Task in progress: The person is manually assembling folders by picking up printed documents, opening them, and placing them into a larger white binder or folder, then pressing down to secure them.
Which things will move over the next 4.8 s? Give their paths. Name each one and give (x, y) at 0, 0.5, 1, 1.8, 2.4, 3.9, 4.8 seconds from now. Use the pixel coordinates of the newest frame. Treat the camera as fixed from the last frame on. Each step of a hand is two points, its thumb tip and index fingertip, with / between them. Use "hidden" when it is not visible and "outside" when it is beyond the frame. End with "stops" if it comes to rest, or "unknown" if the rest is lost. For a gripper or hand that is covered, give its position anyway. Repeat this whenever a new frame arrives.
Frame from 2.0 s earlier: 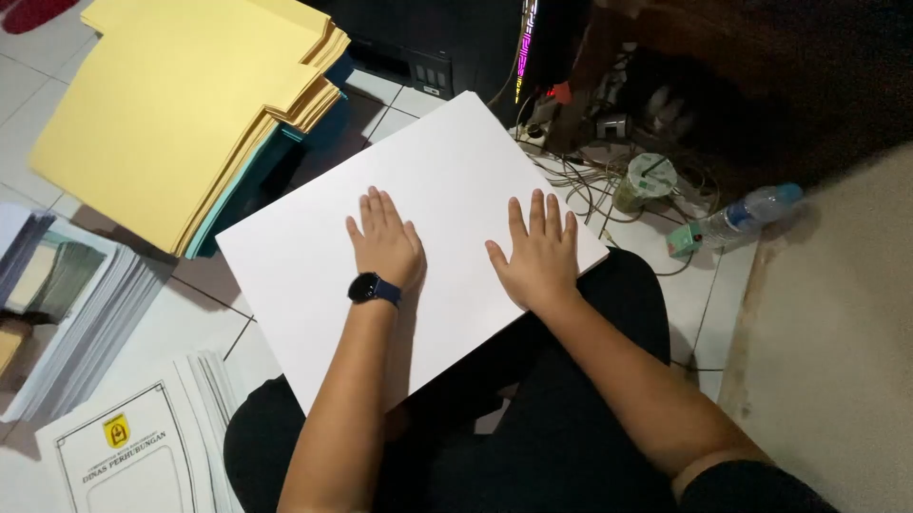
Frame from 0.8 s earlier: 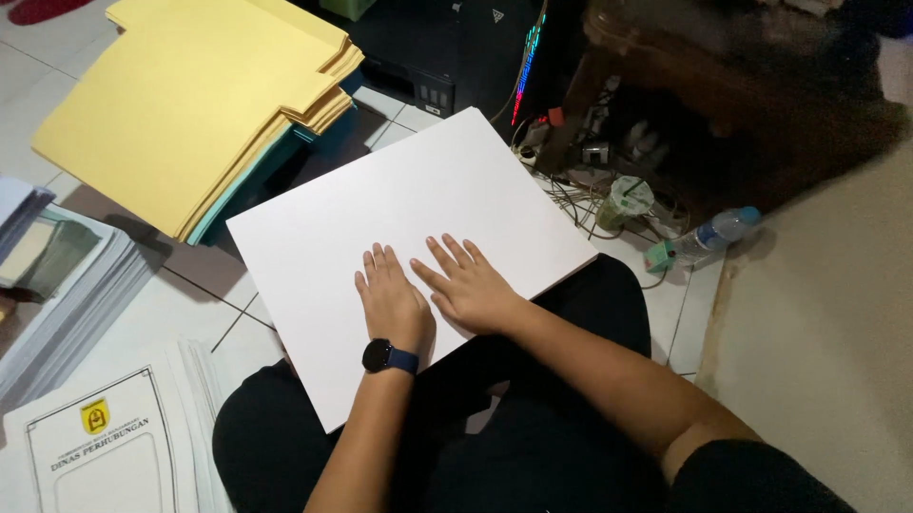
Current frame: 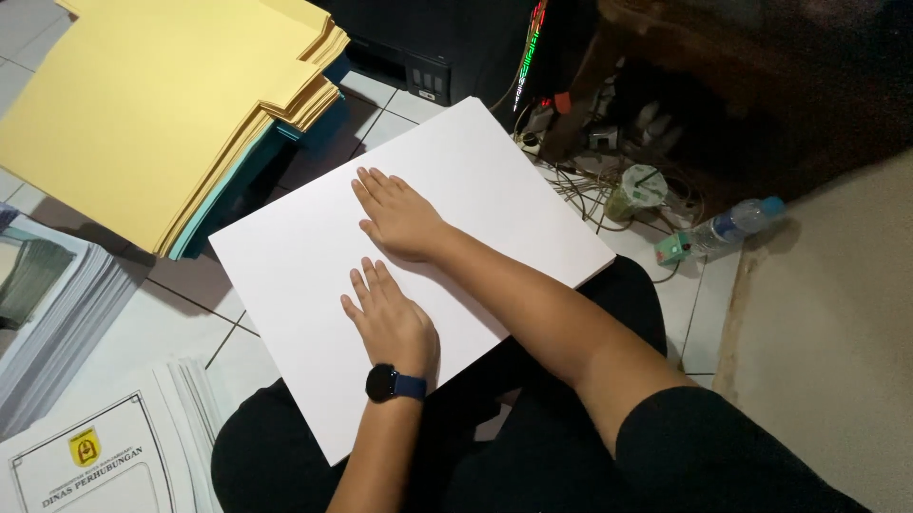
left hand: (393, 303)/(376, 265) (460, 304)/(430, 262) (432, 246)/(406, 222) (425, 272)/(398, 241) (381, 279)/(366, 248) (402, 278)/(372, 250) (389, 195)/(362, 172)
right hand: (361, 221)/(353, 186) (477, 296)/(470, 255) (491, 253)/(491, 220) (488, 256)/(494, 219) (375, 234)/(372, 197) unknown

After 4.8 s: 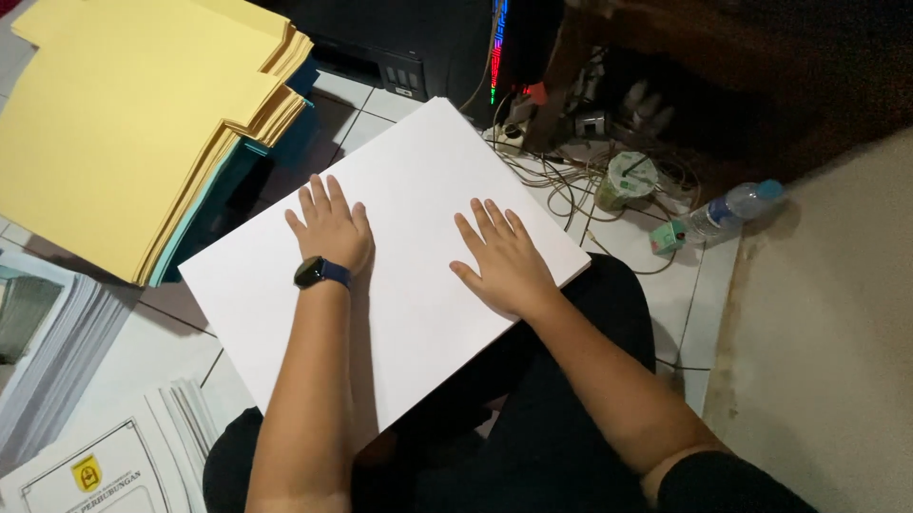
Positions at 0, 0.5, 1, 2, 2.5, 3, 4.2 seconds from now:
white printed Dinas Perhubungan folder: (91, 480) (91, 480) (91, 480) (91, 480) (91, 480) (91, 480) outside
left hand: (359, 205)/(331, 182) (423, 297)/(409, 261) (442, 352)/(399, 313) (439, 354)/(409, 308) (392, 243)/(375, 211) (346, 192)/(320, 166) outside
right hand: (449, 263)/(459, 221) (448, 267)/(458, 222) (421, 309)/(413, 263) (446, 201)/(467, 162) (472, 233)/(488, 193) (473, 229)/(488, 190) outside

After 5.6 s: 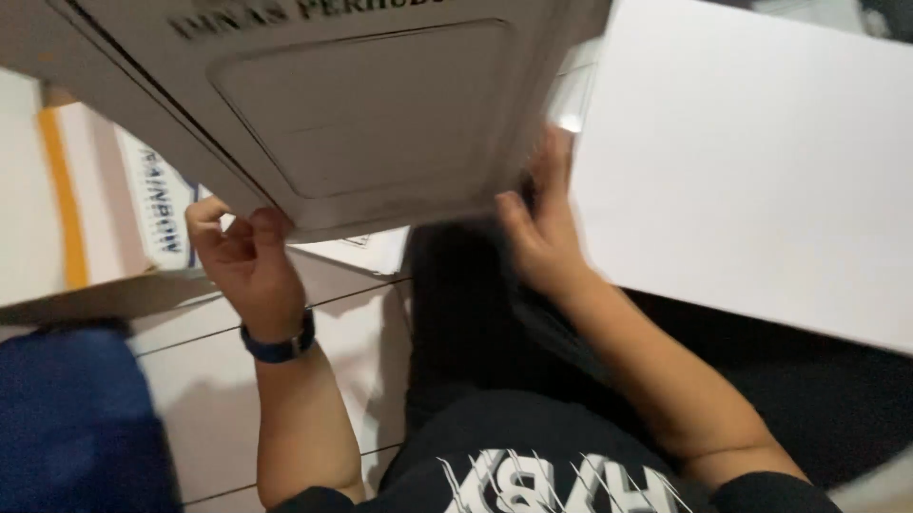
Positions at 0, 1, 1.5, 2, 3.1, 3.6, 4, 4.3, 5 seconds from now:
white printed Dinas Perhubungan folder: (364, 100) (776, 169) (764, 173) (765, 175) (757, 170) (759, 172) (767, 167) (758, 162) (769, 174)
left hand: (274, 207)/(241, 209) (765, 234)/(777, 162) (756, 240)/(779, 161) (760, 242)/(773, 159) (748, 246)/(768, 162) (749, 245)/(767, 164) (761, 237)/(773, 161) (737, 175)/(752, 156) (763, 186)/(778, 143)
right hand: (506, 203)/(532, 147) outside outside outside outside outside unknown

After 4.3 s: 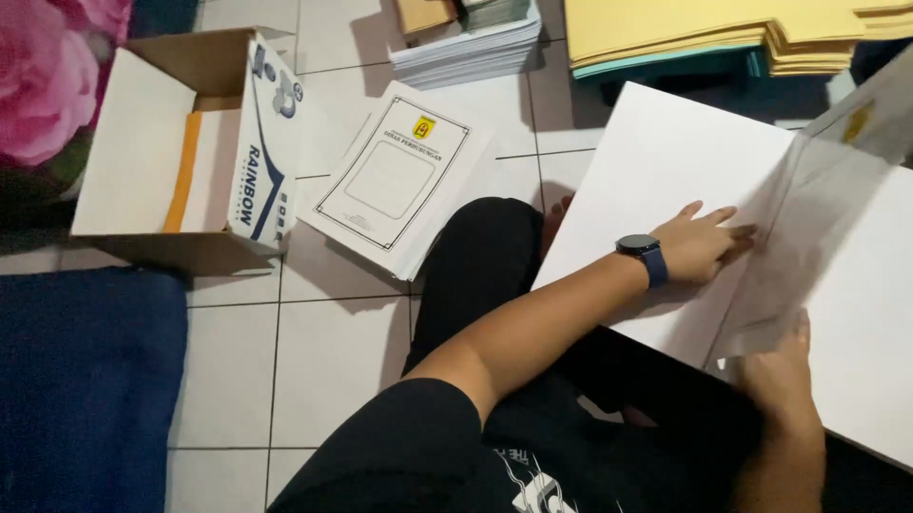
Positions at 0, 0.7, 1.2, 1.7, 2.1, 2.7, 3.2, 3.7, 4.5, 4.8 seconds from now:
white printed Dinas Perhubungan folder: (753, 249) (758, 258) (756, 262) (750, 258) (751, 253) (754, 259) (754, 260) (769, 262) (752, 252) (758, 256)
left hand: (731, 257)/(749, 244) (747, 266)/(766, 232) (708, 245)/(745, 205) (710, 239)/(744, 199) (728, 236)/(750, 196) (705, 228)/(738, 198) (748, 282)/(766, 243) (794, 204)/(815, 172) (737, 341)/(761, 301) (767, 229)/(784, 191)
right hand: (750, 316)/(765, 279) (711, 317)/(737, 272) (744, 218)/(766, 185) (746, 204)/(774, 174) (739, 225)/(767, 191) (749, 184)/(781, 157) (839, 322)/(901, 309) (851, 314)/outside (859, 311)/outside (846, 310)/(911, 301)

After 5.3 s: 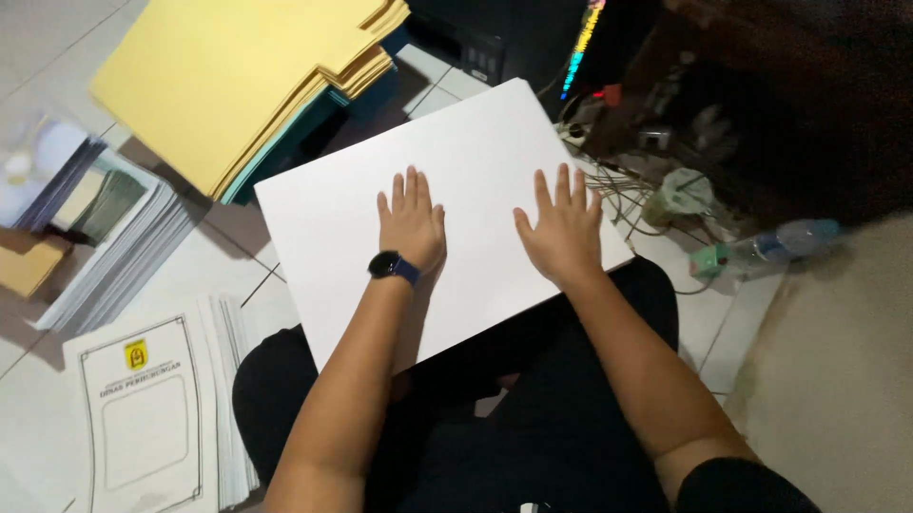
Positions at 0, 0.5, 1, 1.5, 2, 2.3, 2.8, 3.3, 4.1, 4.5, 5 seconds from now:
left hand: (439, 205)/(422, 177) (435, 195)/(419, 168) (426, 218)/(408, 188) (426, 276)/(411, 242) (422, 275)/(406, 242) (445, 279)/(414, 241) (443, 204)/(430, 172) (440, 196)/(423, 167) (378, 312)/(339, 284) (323, 305)/(287, 289) (343, 299)/(287, 289)
right hand: (515, 210)/(540, 177) (521, 210)/(543, 179) (523, 208)/(545, 177) (457, 274)/(447, 235) (387, 164)/(387, 133) (474, 201)/(489, 165) (521, 217)/(533, 184) (524, 215)/(535, 182) (475, 353)/(449, 272) (504, 278)/(485, 233) (553, 210)/(592, 173)

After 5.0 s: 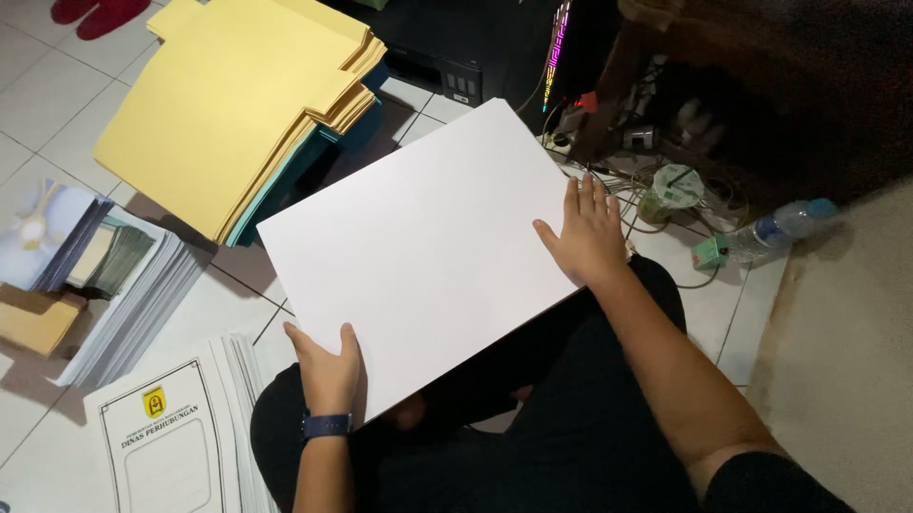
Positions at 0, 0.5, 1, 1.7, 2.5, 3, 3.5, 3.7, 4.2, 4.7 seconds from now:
white printed Dinas Perhubungan folder: (435, 256) (444, 240) (397, 279) (397, 279) (397, 279) hidden hidden hidden hidden hidden
white printed Dinas Perhubungan folder: (164, 447) (164, 447) (151, 479) (153, 473) (165, 342) (435, 249) (448, 247) (440, 243) stops
left hand: (343, 330)/(288, 326) (329, 353)/(304, 320) (174, 509)/outside outside (130, 467)/(107, 478) (444, 263)/(432, 242) (453, 267)/(434, 239) (458, 275)/(432, 240) (470, 283)/(432, 236) (468, 283)/(434, 236)
right hand: (538, 222)/(572, 182) (351, 383)/(357, 325) outside outside (346, 307)/(335, 262) (586, 227)/(584, 188) (593, 224)/(590, 186) (595, 219)/(585, 181) (588, 218)/(577, 179) (587, 216)/(575, 178)

